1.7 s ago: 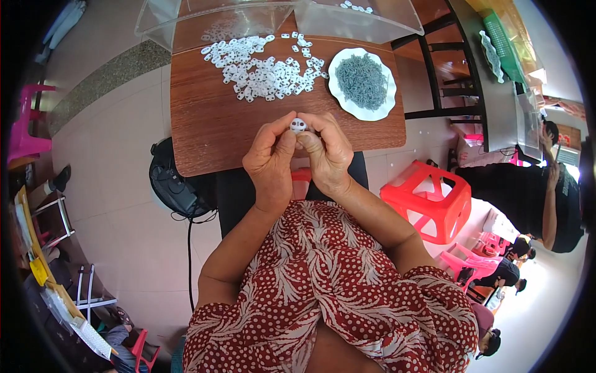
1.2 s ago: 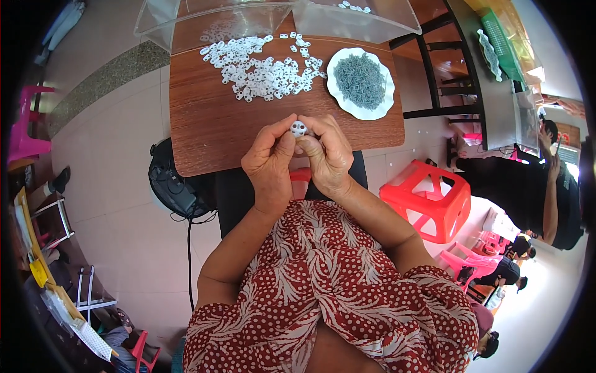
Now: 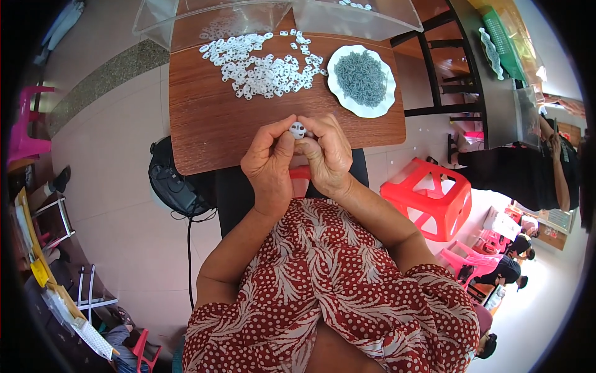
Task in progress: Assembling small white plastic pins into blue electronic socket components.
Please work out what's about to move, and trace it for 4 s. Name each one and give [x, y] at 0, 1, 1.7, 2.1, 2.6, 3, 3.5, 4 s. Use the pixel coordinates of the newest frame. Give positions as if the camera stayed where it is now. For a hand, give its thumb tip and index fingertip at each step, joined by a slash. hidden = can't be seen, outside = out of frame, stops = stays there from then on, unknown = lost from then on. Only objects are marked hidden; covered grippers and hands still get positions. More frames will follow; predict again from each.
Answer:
left hand: [291, 133]/[291, 120] [292, 141]/[292, 125] [288, 136]/[290, 126] [291, 133]/[294, 120] [290, 132]/[287, 117] [268, 112]/[267, 103] [263, 112]/[261, 103] [268, 100]/[267, 92]
right hand: [297, 139]/[305, 120] [298, 143]/[306, 125] [294, 138]/[302, 128] [301, 138]/[306, 122] [309, 124]/[312, 111] outside [300, 92]/[299, 88] [297, 96]/[297, 93]

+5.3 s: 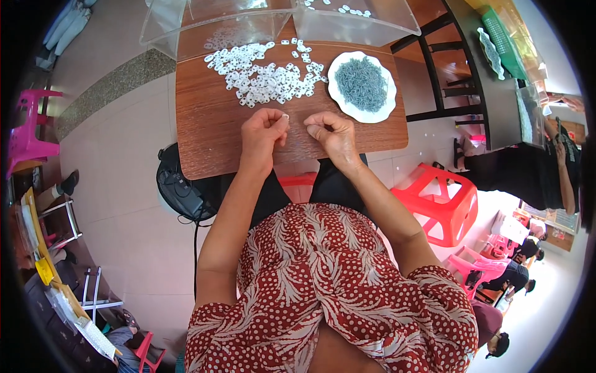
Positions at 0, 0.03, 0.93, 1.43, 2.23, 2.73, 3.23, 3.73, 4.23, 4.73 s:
small white plastic insert: [285, 117] [286, 118] [289, 131] [291, 134] [288, 131] [289, 132] [281, 129] [266, 132] [264, 131] [261, 133]
left hand: [287, 118]/[285, 118] [288, 118]/[286, 118] [290, 133]/[292, 126] [292, 134]/[294, 133] [288, 133]/[291, 130] [287, 132]/[292, 129] [279, 129]/[282, 126] [263, 131]/[266, 130] stops
right hand: [309, 129]/[307, 123] [309, 129]/[306, 123] [303, 133]/[301, 122] [304, 137]/[302, 124] [298, 133]/[297, 124] [300, 134]/[298, 130] [291, 128]/[291, 129] [275, 57]/[266, 44] [298, 59]/[288, 51] [284, 59]/[281, 56]

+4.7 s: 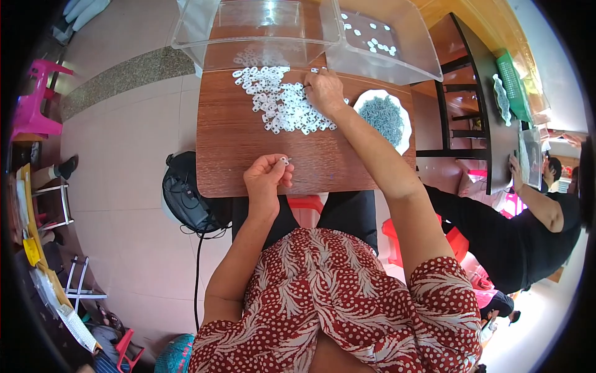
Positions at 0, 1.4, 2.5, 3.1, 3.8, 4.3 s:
small white plastic insert: [284, 160] [288, 160] [286, 160] [278, 160] [282, 155] [309, 159]
white oval plastic shell: hidden hidden hidden hidden [310, 116] [320, 151]
left hand: [283, 159]/[286, 159] [286, 159]/[289, 158] [283, 159]/[286, 158] [276, 160]/[278, 158] [280, 154]/[283, 152] [306, 158]/[308, 156]
right hand: [311, 86]/[309, 82] [317, 101]/[318, 99] [385, 65]/[383, 59] [301, 114]/[304, 110] [312, 117]/[312, 113] [324, 151]/[320, 145]

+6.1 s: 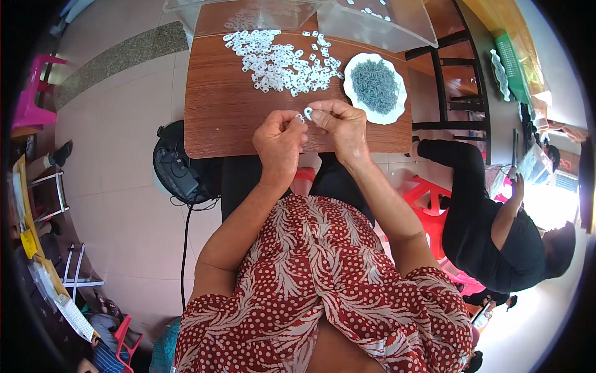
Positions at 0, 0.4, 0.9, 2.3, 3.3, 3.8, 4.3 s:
small white plastic insert: [300, 117] [306, 120] [307, 122] [312, 121] hidden hidden hidden
white oval plastic shell: [308, 112] [307, 114] [306, 117] [316, 117] stops
left hand: [299, 118]/[300, 117] [303, 118]/[304, 116] [305, 120]/[304, 110] [309, 123]/[311, 109] stops
right hand: [313, 114]/[311, 109] [316, 115]/[311, 109] [315, 120]/[312, 115] [317, 128]/[319, 111] stops

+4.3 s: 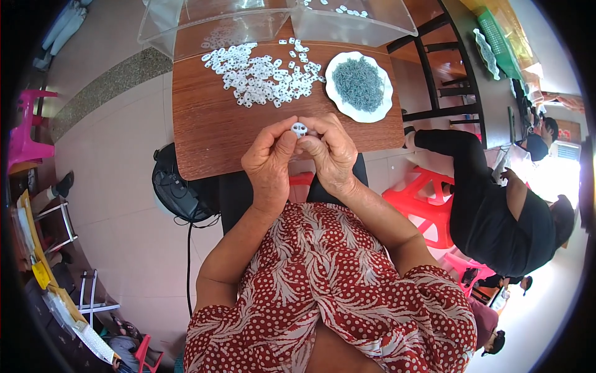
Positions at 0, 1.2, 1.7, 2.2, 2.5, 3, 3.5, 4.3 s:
small white plastic insert: hidden hidden hidden hidden hidden [289, 118] [303, 136] [289, 153]
left hand: [293, 133]/[294, 119] [282, 132]/[285, 123] [258, 111]/[257, 101] [275, 112]/[276, 101] [278, 112]/[277, 105] [285, 114]/[289, 116] [301, 129]/[301, 133] [288, 144]/[288, 147]
right hand: [299, 139]/[304, 121] [293, 132]/[299, 123] [362, 5]/outside [301, 71]/[300, 67] [301, 69]/[299, 66] [300, 116]/[299, 113] [330, 133]/[330, 127] [348, 119]/[355, 107]

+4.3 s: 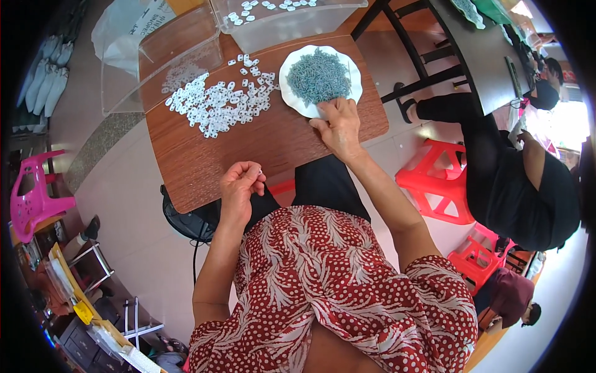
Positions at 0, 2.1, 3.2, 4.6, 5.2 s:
small white plastic insert: [260, 173] [257, 169] [253, 164] [254, 135] [253, 137]
left hand: [255, 165]/[258, 167] [252, 164]/[255, 166] [248, 159]/[251, 161] [250, 127]/[252, 130] [250, 130]/[253, 132]
right hand: [316, 120]/[320, 106] [296, 112]/[296, 112] [269, 120]/[267, 117] [255, 126]/[256, 130] [255, 126]/[255, 130]

